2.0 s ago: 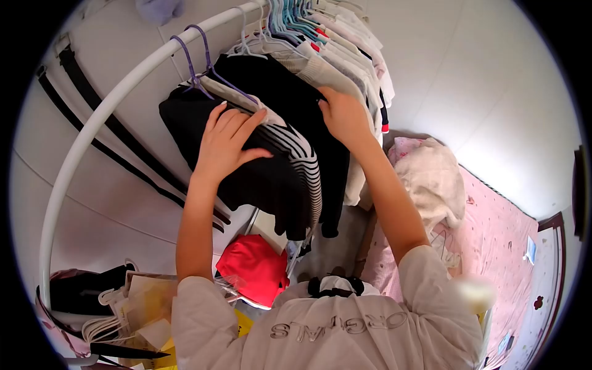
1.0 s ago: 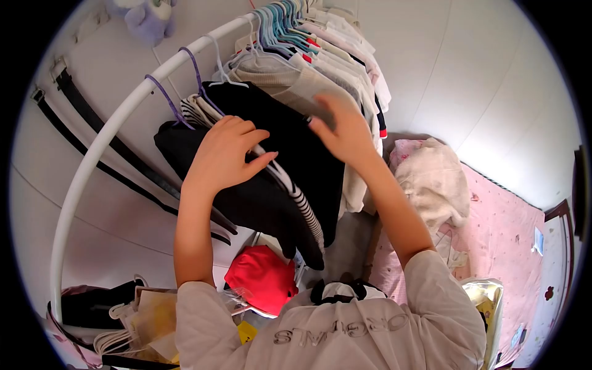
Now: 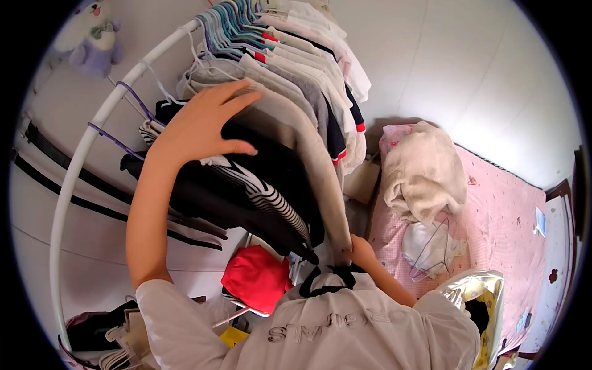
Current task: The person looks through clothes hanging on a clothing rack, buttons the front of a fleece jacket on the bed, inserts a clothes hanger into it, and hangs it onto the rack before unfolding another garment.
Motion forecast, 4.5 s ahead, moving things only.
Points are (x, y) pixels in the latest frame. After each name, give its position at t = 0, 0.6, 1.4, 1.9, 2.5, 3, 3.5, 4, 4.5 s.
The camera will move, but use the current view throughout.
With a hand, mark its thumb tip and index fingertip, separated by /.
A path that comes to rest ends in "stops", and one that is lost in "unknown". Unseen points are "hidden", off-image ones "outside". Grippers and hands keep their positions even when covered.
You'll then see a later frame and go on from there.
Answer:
black garment on purple hanger: (217, 199) (211, 208) (202, 208) (202, 208) (202, 208) (202, 208) (202, 208) (201, 214) (187, 239)
black and white striped top: (259, 190) (246, 199) (237, 189) stops
black sweater: (282, 171) (268, 197) (272, 183) (264, 181) stops
beige knit sweater: (301, 134) (259, 131) (279, 158) (266, 149) (275, 159) (275, 176) (272, 176) (254, 147) (254, 147)
light grey sweater: (282, 91) (282, 91) (261, 108) (261, 117) (267, 127) (275, 139) (267, 142) (251, 115) (251, 115)
white high-neck top: hidden hidden (271, 83) (261, 87) (266, 105) (265, 111) (257, 112) (236, 109) (236, 109)
purple-grey sweater: (313, 100) hidden hidden hidden (310, 147) (288, 116) (280, 118) stops
navy, white and red jacket: (319, 102) (319, 102) (319, 102) (319, 102) (319, 102) (319, 102) (281, 89) stops
left hand: (248, 147)/(258, 94) (221, 167)/(216, 145) (224, 151)/(225, 102) (226, 154)/(227, 100) (235, 121)/(239, 93) (228, 124)/(243, 88) (228, 129)/(231, 92) (193, 229)/(172, 200) (190, 246)/(169, 211)
right hand: (345, 243)/(348, 233) (271, 112)/(273, 74) (280, 107)/(283, 87) (281, 101)/(289, 85) (284, 108)/(287, 89) (289, 115)/(287, 102) (292, 91)/(295, 76) (266, 124)/(261, 102) (233, 186)/(215, 157)

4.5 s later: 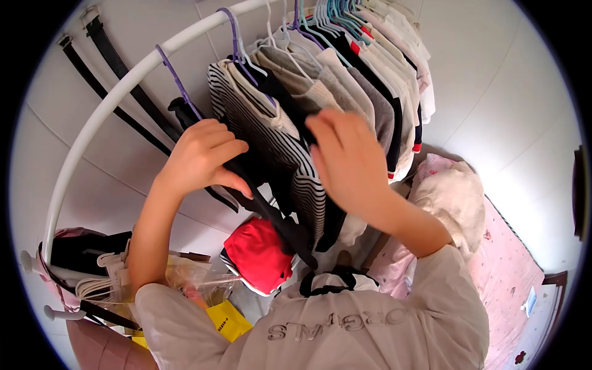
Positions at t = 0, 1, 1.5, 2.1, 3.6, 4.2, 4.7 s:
black garment on purple hanger: (245, 185) (235, 193) (245, 196) (253, 193) (235, 178) stops
black and white striped top: (273, 139) (283, 172) (288, 179) (281, 184) (267, 179) (275, 182) (274, 180)
black sweater: (291, 111) (289, 163) (294, 175) stops
beige knit sweater: (310, 97) (310, 97) (309, 118) (316, 144) (307, 166) (312, 161) (312, 161)
light grey sweater: (338, 92) (338, 92) (338, 92) (323, 106) (314, 95) (312, 121) (316, 137)
white high-neck top: (350, 85) (350, 85) (350, 85) (350, 85) (350, 85) (350, 85) (319, 95)
left hand: (243, 194)/(236, 151) (249, 180)/(269, 116) (258, 183)/(273, 119) (244, 147)/(267, 113) (219, 111)/(234, 91) (223, 111)/(238, 90) (225, 110)/(237, 91)
right hand: (315, 150)/(316, 116) (307, 170)/(300, 144) (318, 148)/(324, 128) (330, 119)/(334, 111) (277, 131)/(278, 117) (316, 107)/(328, 89) (333, 118)/(332, 103)

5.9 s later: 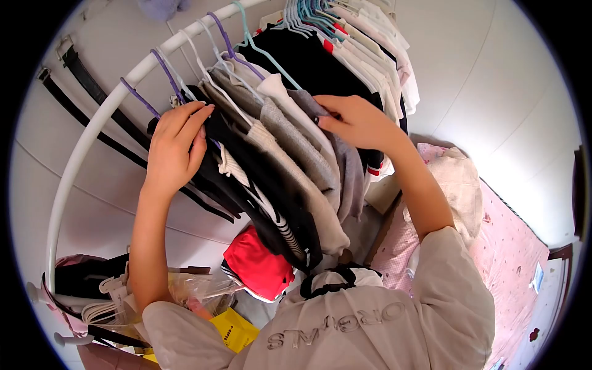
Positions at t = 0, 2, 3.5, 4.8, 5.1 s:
white shirt: (361, 74) (342, 82) (344, 116) stops
white top with red stripe: hidden (361, 58) (360, 71) (354, 87) (354, 87)
navy, white and red jacket: (370, 55) (370, 55) (370, 55) (359, 49) (366, 53)
right hand: (325, 118)/(319, 94) (340, 81)/(350, 80) (364, 69)/(371, 67) (366, 68)/(370, 62) (366, 71)/(363, 69)

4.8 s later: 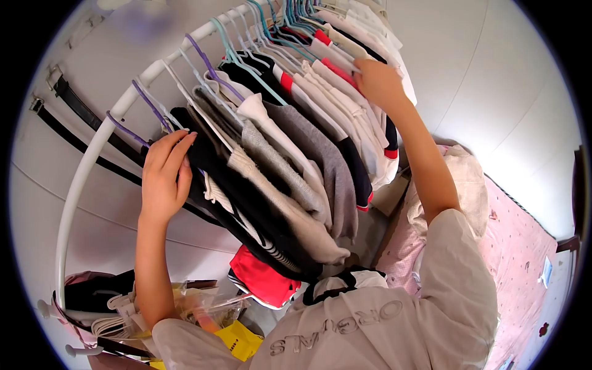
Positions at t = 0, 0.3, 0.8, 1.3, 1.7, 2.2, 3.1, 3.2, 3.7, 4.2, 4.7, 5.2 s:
navy, white and red jacket: (344, 57) (350, 64) (344, 58) (342, 67) (354, 107) (354, 107) (354, 107) (354, 107) (354, 107) (354, 107) (354, 107) hidden
cream top: (350, 46) (350, 46) (350, 46) (350, 46) (353, 47) (362, 46) (387, 85) (387, 85) (387, 85) (387, 85) hidden hidden
right hand: (357, 75)/(360, 68) (356, 78)/(353, 76) (331, 72)/(330, 67) (353, 73)/(354, 61) (351, 75)/(341, 56) (350, 54)/(360, 34) (371, 237)/(388, 218) (371, 261)/(386, 242) (374, 278)/(387, 261) (424, 293)/(436, 293) (425, 296)/(422, 298) (425, 298)/(422, 300)

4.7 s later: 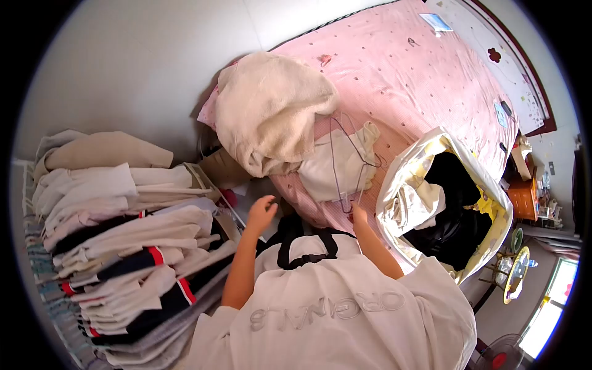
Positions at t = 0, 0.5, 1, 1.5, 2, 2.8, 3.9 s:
beige fleece jacket: (272, 111) (272, 111) (272, 111) (272, 111) (287, 99) (306, 128) (302, 120)
pale blue clothes hanger: (350, 166) (350, 166) (354, 167) (384, 113) (381, 106) (362, 141) (352, 163)
left hand: (275, 205)/(272, 197) (233, 144)/(223, 142) (231, 130)/(222, 135) (230, 124)/(225, 126) (294, 133)/(299, 126) (290, 137)/(301, 117) (298, 52)/(295, 55)
right hand: (348, 204)/(350, 206) (351, 206)/(352, 207) (349, 200)/(348, 202) (364, 149)/(361, 153) (365, 155)/(362, 157) (358, 177)/(354, 179) (370, 228)/(364, 230)

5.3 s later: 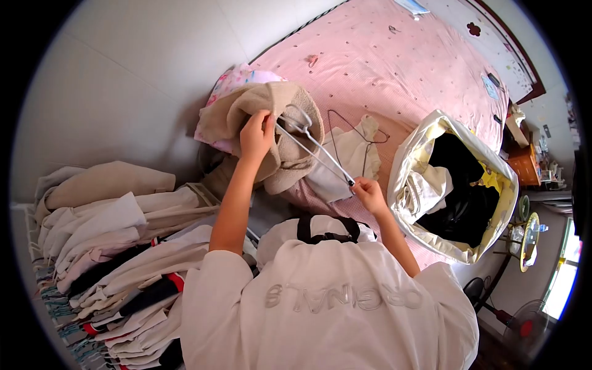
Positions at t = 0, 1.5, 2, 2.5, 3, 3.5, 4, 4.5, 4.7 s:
beige fleece jacket: (268, 129) (255, 109) (276, 108) (284, 129) (283, 140) (285, 136) (301, 153) (302, 156) (304, 157)
pale blue clothes hanger: (305, 141) (258, 60) (230, 111) (271, 104) (251, 102) (238, 99) (255, 128) (267, 132) (274, 135)
left hand: (272, 118)/(269, 113) (215, 84)/(214, 77) (177, 105)/(173, 92) (229, 113)/(223, 100) (226, 118)/(221, 110) (221, 115)/(214, 110) (267, 133)/(235, 122) (262, 151)/(262, 146) (267, 156)/(268, 150)
right hand: (351, 186)/(350, 188) (264, 142)/(282, 132) (352, 84)/(356, 82) (319, 70)/(325, 72) (324, 112)/(321, 97) (322, 109)/(329, 99) (317, 135)/(324, 129) (319, 141)/(327, 133) (319, 140)/(327, 124)

